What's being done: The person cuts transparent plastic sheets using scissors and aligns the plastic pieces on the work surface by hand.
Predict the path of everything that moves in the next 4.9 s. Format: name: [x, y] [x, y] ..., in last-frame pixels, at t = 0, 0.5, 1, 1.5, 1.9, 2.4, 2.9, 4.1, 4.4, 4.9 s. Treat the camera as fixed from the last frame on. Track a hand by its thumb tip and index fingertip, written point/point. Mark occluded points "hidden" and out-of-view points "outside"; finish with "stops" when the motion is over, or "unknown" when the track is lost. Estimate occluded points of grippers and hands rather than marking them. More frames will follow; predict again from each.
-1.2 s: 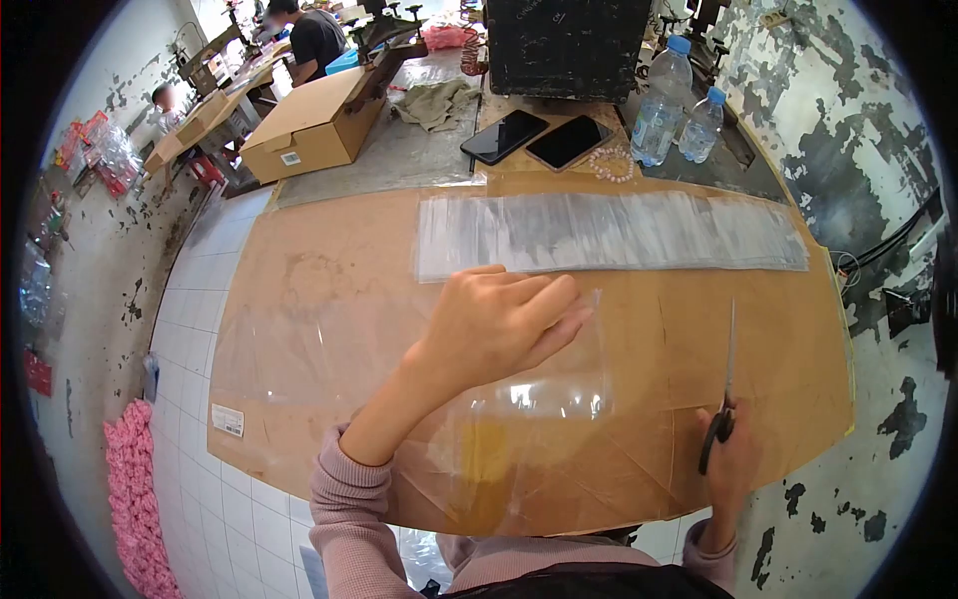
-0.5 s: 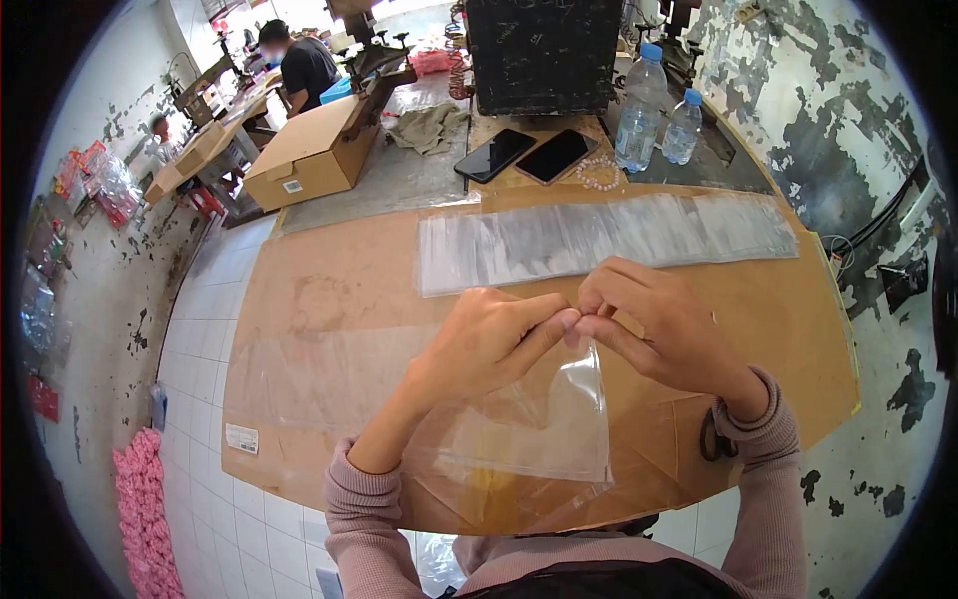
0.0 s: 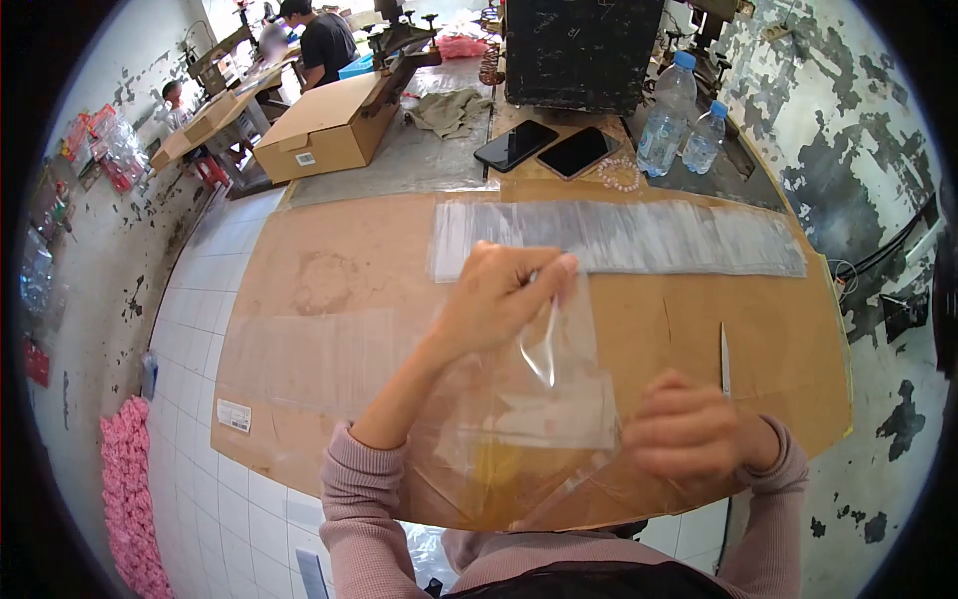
black-handled scissors: [726, 386] [726, 386] [726, 386] [726, 386] [726, 386] [726, 386] [726, 386] [692, 442] [677, 469] [669, 476]
long transparent plastic sheet: [442, 374] [443, 352] [452, 363] [440, 372] [445, 372] [452, 371] [452, 401] [430, 411] stops
left hand: [571, 260]/[551, 302] [560, 254]/[541, 275] [594, 291]/[574, 301] [616, 324]/[606, 315] [604, 417]/[607, 411] [609, 422]/[606, 413] [577, 519]/[589, 499] [572, 482]/[576, 471] [569, 488]/[576, 478] [572, 489]/[578, 486]
right hand: [649, 467]/[646, 459] [616, 508]/[609, 490] [610, 427]/[622, 360] [607, 433]/[607, 441] [613, 429]/[616, 435] [593, 445]/[607, 459] [617, 470]/[607, 480] [719, 490]/[702, 446] [708, 504]/[699, 483] [700, 505]/[692, 484]

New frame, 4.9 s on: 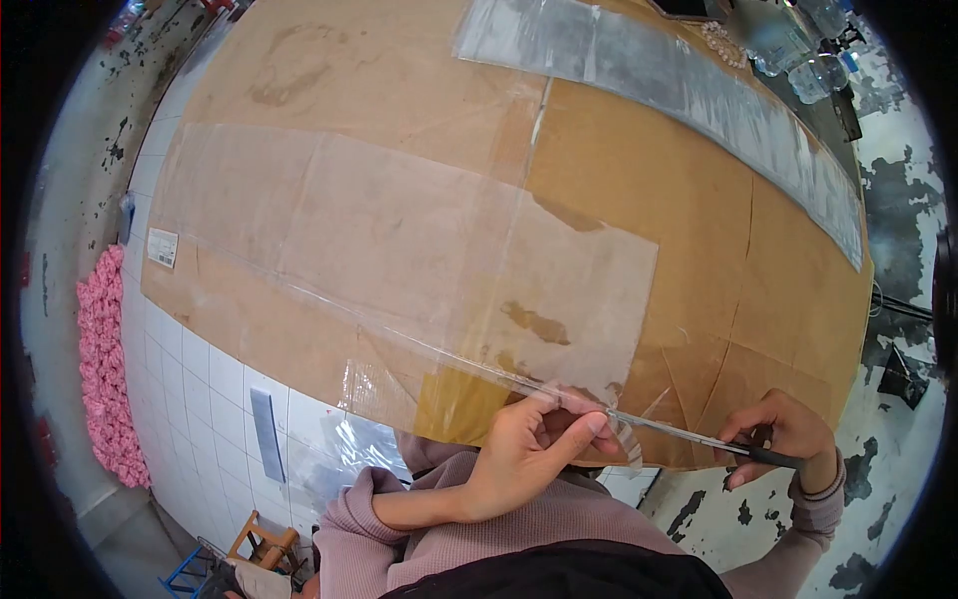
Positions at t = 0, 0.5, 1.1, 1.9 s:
black-handled scissors: [714, 443] [713, 445] [742, 365] [737, 346]
long transparent plastic sheet: [407, 252] [407, 252] [396, 236] [442, 260]
left hand: [594, 424]/[601, 418] [592, 424]/[602, 413] [634, 405]/[657, 408] [732, 451]/[705, 492]
right hand: [725, 490]/[721, 454] [726, 499]/[721, 461] [741, 415]/[763, 365] [722, 393]/[737, 400]

